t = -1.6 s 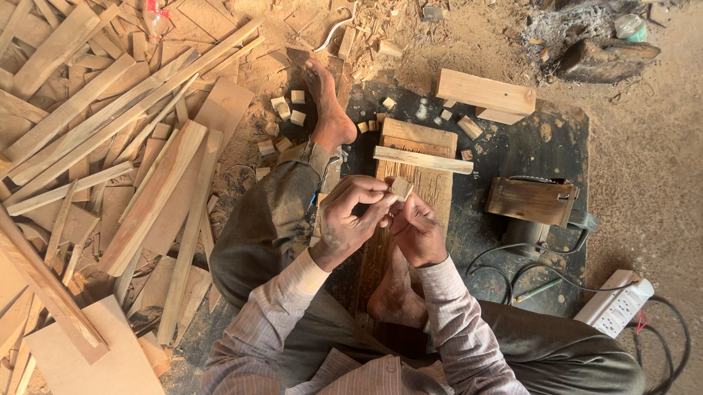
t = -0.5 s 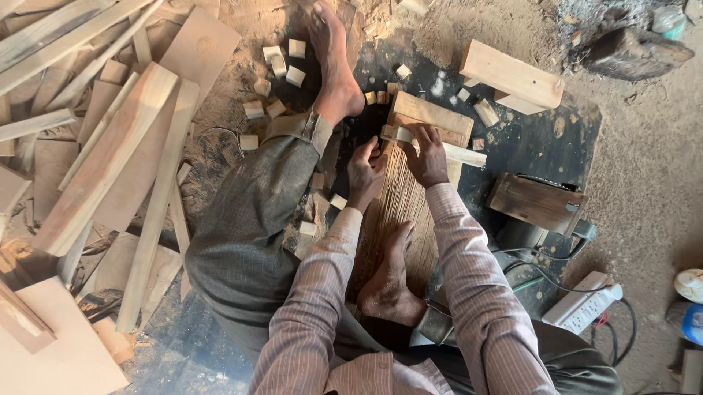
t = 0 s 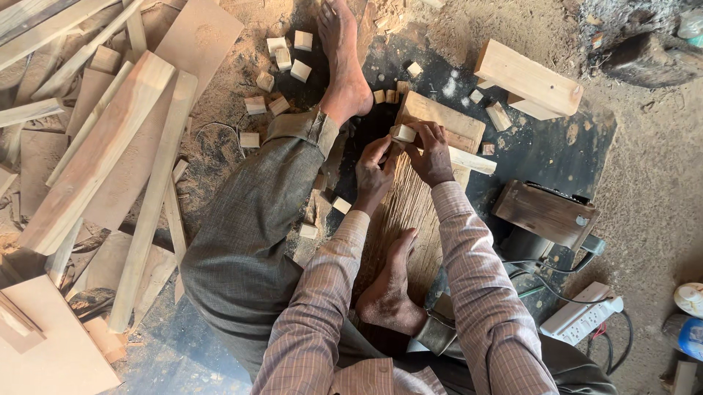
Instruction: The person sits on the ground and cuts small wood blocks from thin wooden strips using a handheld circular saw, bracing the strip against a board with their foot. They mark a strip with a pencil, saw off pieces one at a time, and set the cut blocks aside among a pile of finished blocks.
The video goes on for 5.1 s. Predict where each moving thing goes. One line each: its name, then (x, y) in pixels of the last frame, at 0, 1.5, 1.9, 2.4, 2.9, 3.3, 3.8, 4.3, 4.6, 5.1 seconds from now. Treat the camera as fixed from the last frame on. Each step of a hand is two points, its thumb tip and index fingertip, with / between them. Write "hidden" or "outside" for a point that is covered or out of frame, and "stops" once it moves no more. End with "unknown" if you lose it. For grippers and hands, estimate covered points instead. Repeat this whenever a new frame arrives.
green pencil: (531, 292) (531, 292) (531, 292) (531, 292) (531, 292) (531, 292) (541, 284) (553, 274) (448, 177) (419, 150)
left hand: (398, 150)/(392, 133) (394, 154)/(388, 133) (388, 136)/(409, 117) (385, 135)/(396, 130) (387, 137)/(396, 130) (381, 136)/(390, 129) (380, 134)/(396, 127) (386, 137)/(397, 129) stops
right hand: (400, 141)/(407, 122) (395, 141)/(404, 122) (398, 144)/(405, 118) (407, 152)/(424, 125) (457, 247)/(473, 243) (549, 280)/(555, 278) (508, 278)/(508, 283) (552, 296)/(553, 286) (455, 191)/(455, 181) (422, 165)/(424, 151)

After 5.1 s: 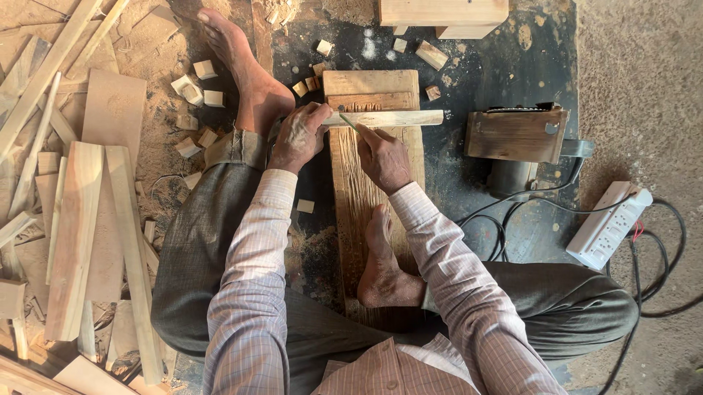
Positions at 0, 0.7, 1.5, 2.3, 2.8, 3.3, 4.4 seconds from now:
small wooden template block: (332, 118) (331, 119) (387, 193) stops
pale wooden strip: (386, 118) (385, 118) (383, 118) (383, 118) (383, 118) (382, 118) (366, 116)
green pencil: (354, 126) (372, 148) (493, 202) (488, 240) hidden hidden hidden
handheld circular saw: (518, 146) (518, 146) (518, 146) (518, 146) (518, 146) (518, 146) (487, 138)
left hand: (325, 127)/(326, 115) (325, 124)/(327, 114) (385, 196)/(389, 189) (308, 190)/(306, 183) (269, 117)/(255, 103) (329, 115)/(324, 105) (318, 114)/(316, 104)
right hand: (361, 139)/(358, 125) (389, 158)/(384, 149) (501, 214)/(505, 208) (508, 250)/(511, 247) (503, 250)/(500, 246) (621, 151)/(566, 167) (515, 143)/(514, 130)

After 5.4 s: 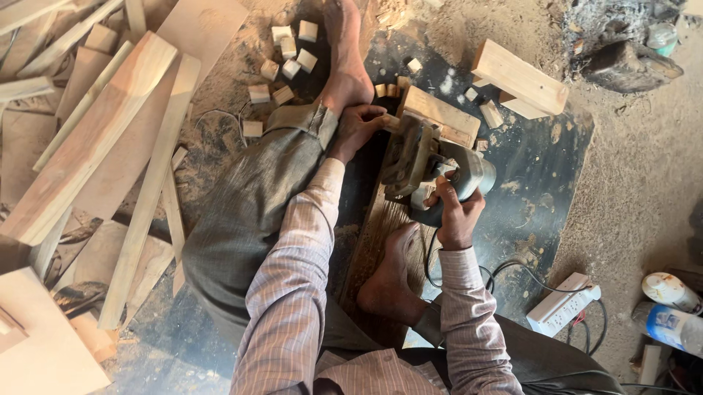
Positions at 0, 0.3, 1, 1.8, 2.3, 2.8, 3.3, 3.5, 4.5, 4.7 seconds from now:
pale wooden strip: (393, 124) (395, 122) (395, 122) (395, 122) (397, 120) (396, 121) (397, 120) (397, 120) (420, 137) (420, 137)
handheld circular saw: (432, 167) (430, 165) (429, 165) (427, 165) (427, 164) (427, 160) (425, 154) (425, 152) (477, 168) (529, 195)
small pale sawn wood block: hidden hidden hidden hidden hidden hidden hidden hidden (354, 58) (290, 59)
left hand: (392, 116)/(389, 107) (394, 114)/(391, 106) (395, 114)/(392, 106) (395, 115)/(391, 107) (395, 116)/(392, 109) (395, 116)/(392, 108) (396, 115)/(392, 107) (396, 114)/(393, 107) (352, 61)/(345, 51) (316, 48)/(306, 38)
right hand: (442, 182)/(446, 177) (441, 176)/(445, 178) (439, 178)/(445, 183) (438, 179)/(444, 182) (439, 176)/(443, 181) (440, 172)/(446, 176) (441, 166)/(444, 172) (443, 163)/(445, 168) (506, 183)/(510, 182) (562, 213)/(559, 210)

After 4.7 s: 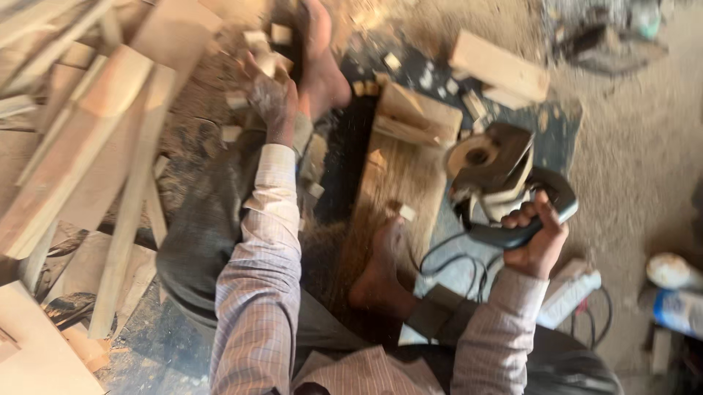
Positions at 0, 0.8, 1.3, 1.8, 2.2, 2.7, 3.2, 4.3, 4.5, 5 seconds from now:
small wooden template block: (406, 213) (397, 161) (391, 126) (389, 127) (388, 127) (391, 125) (388, 125) hidden hidden (398, 126)
pale wooden strip: (411, 133) (411, 133) (410, 139) (406, 140) (408, 141) (422, 142) (425, 144) (422, 145) (419, 144) (409, 141)
handheld circular saw: (505, 181) (517, 220) (536, 222) stops
small pale sawn wood block: (265, 63) (250, 59) stops
left hand: (290, 50)/(280, 42) (398, 144)/(405, 140) (377, 132)/(385, 115) (375, 133)/(384, 104) (377, 136)/(383, 102) (385, 133)/(387, 98) (380, 131)/(378, 123) (371, 133)/(387, 125) (371, 131)/(387, 125) (376, 129)/(388, 124)
right hand: (545, 198)/(542, 195) (547, 230)/(547, 236) (572, 227)/(567, 227) (580, 235)/(560, 222) (594, 252)/(597, 259) (387, 144)/(397, 113) (383, 133)/(390, 113) (386, 134)/(389, 112) (387, 136)/(403, 108) (462, 260)/(467, 261)

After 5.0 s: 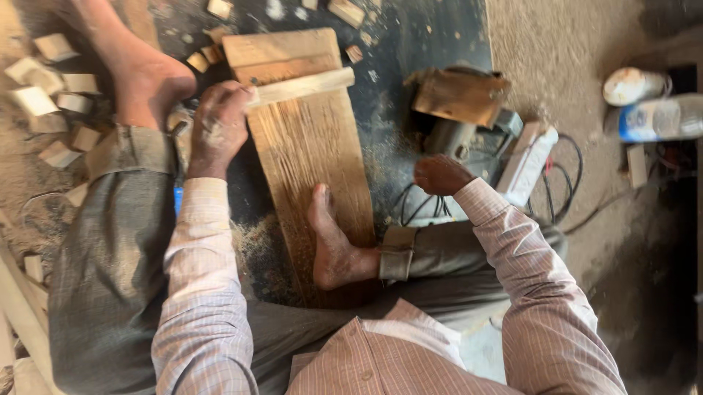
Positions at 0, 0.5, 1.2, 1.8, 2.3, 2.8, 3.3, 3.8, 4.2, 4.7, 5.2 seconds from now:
small wooden template block: (250, 97) (244, 98) (237, 96) (224, 92) (222, 91) (238, 95) (241, 96) (242, 97) (233, 96) (239, 96) (247, 96)
pale wooden strip: (301, 87) (294, 88) (287, 86) (276, 83) (273, 81) (291, 84) (294, 86) (292, 87) (285, 86) (292, 85) (300, 86)
left hand: (243, 102)/(250, 91) (229, 106)/(240, 96) (228, 105)/(233, 95) (210, 104)/(217, 94) (207, 105)/(216, 92) (231, 102)/(236, 87) (236, 105)/(241, 90) (233, 105)/(240, 92) (224, 106)/(229, 97) (233, 104)/(238, 89) (243, 102)/(249, 86)
right hand: (414, 182)/(419, 180) (589, 215)/(580, 210) (465, 276)/(456, 272) (457, 289)/(447, 283) (457, 290)/(444, 282) (491, 266)/(476, 255) (491, 168)/(523, 147) (505, 156)/(531, 138) (294, 199)/(298, 182) (307, 228)/(321, 195) (332, 230)/(339, 200)

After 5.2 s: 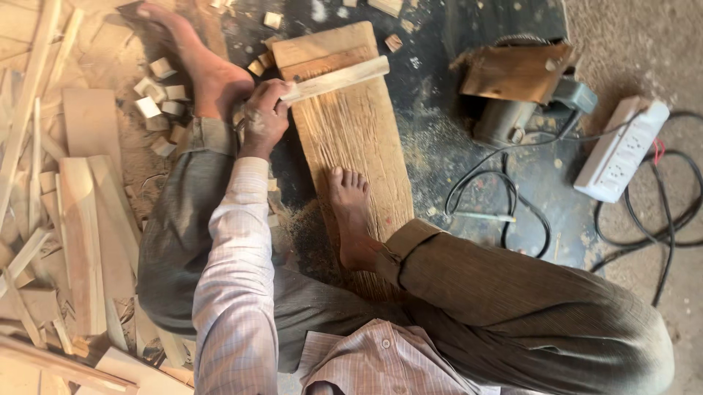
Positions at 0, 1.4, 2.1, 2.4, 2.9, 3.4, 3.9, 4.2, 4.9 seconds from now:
small wooden template block: (290, 92) (270, 89) (291, 92) (293, 92) (293, 91) (292, 92) (293, 92) (292, 93) (297, 173)
pale wooden strip: (336, 79) (309, 73) (339, 79) (344, 79) (346, 81) (345, 82) (346, 82) (345, 82) (340, 79)
green pencil: (483, 216) (467, 216) (434, 172) (412, 142) (326, 99) (326, 101) (322, 102) (367, 118) (443, 164)
left hand: (287, 98)/(290, 83) (268, 95)/(267, 83) (287, 102)/(289, 87) (290, 101)/(292, 88) (291, 100)/(291, 88) (289, 103)/(290, 89) (286, 105)/(289, 89) (287, 105)/(289, 91) (293, 173)/(296, 163)
right hand: (371, 217)/(379, 188) (477, 228)/(488, 213) (693, 266)/outside (412, 145)/(413, 142) (322, 105)/(324, 95) (322, 109)/(321, 95) (322, 111)/(316, 95) (363, 120)/(362, 119) (424, 155)/(448, 174)

